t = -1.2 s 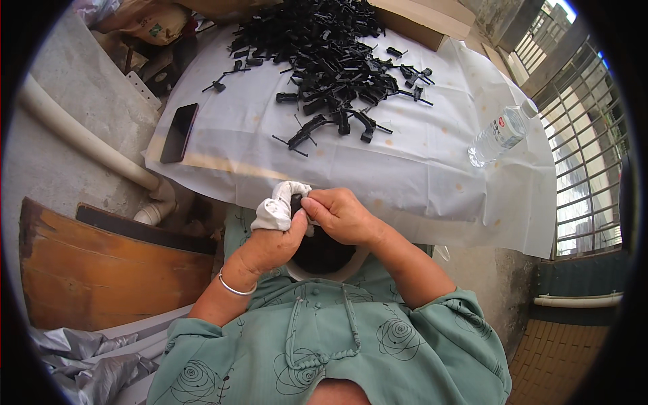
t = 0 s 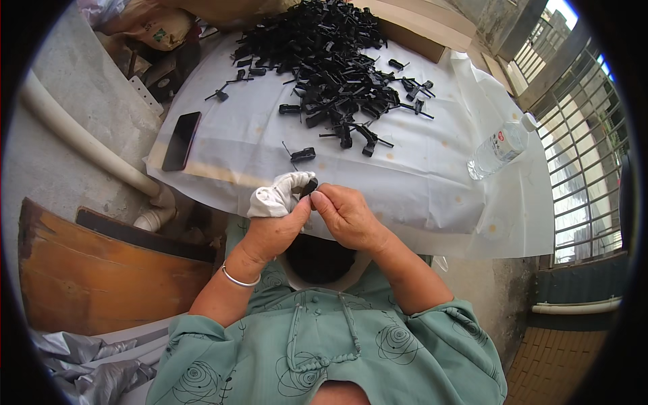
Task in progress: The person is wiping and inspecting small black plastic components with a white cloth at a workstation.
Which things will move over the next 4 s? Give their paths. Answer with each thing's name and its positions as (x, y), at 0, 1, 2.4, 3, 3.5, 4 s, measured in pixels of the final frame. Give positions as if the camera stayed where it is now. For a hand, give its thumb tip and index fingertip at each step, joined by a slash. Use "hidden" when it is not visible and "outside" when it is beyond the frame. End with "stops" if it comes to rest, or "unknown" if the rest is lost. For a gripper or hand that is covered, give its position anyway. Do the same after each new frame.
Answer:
white cloth: (272, 198) (266, 195) (255, 197) (271, 204) (266, 198) (284, 209)
black plastic component: (309, 187) (290, 189) hidden hidden hidden hidden
black plastic component: (303, 155) (303, 155) (297, 165) (306, 194) (295, 190) (310, 206)
left hand: (310, 200)/(310, 179) (293, 193)/(297, 171) (286, 192)/(284, 173) (307, 205)/(307, 186) (302, 199)/(299, 181) (312, 219)/(322, 197)
right hand: (314, 191)/(319, 203) (319, 213)/(318, 205) (310, 191)/(315, 191) (311, 198)/(315, 209) (317, 210)/(317, 209) (317, 209)/(324, 206)

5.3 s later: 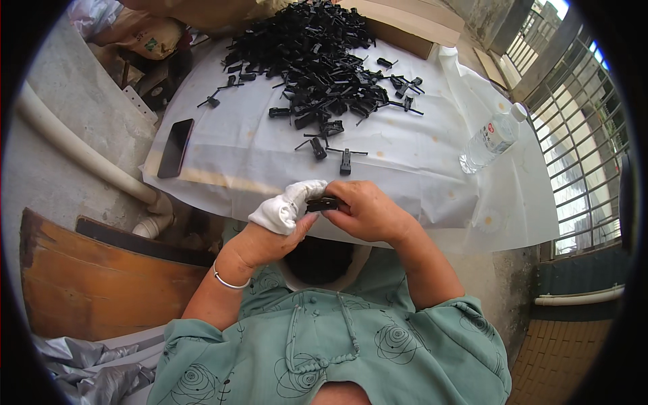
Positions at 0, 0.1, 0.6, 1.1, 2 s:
black plastic component: (321, 205) (318, 206) (314, 201) (302, 207) (300, 209)
left hand: (312, 212)/(318, 187) (313, 217)/(319, 191) (310, 215)/(312, 194) (306, 213)/(304, 191) (304, 218)/(310, 200)
right hand: (329, 211)/(325, 191) (327, 212)/(326, 189) (315, 199)/(325, 202) (308, 204)/(309, 217) (311, 215)/(317, 220)

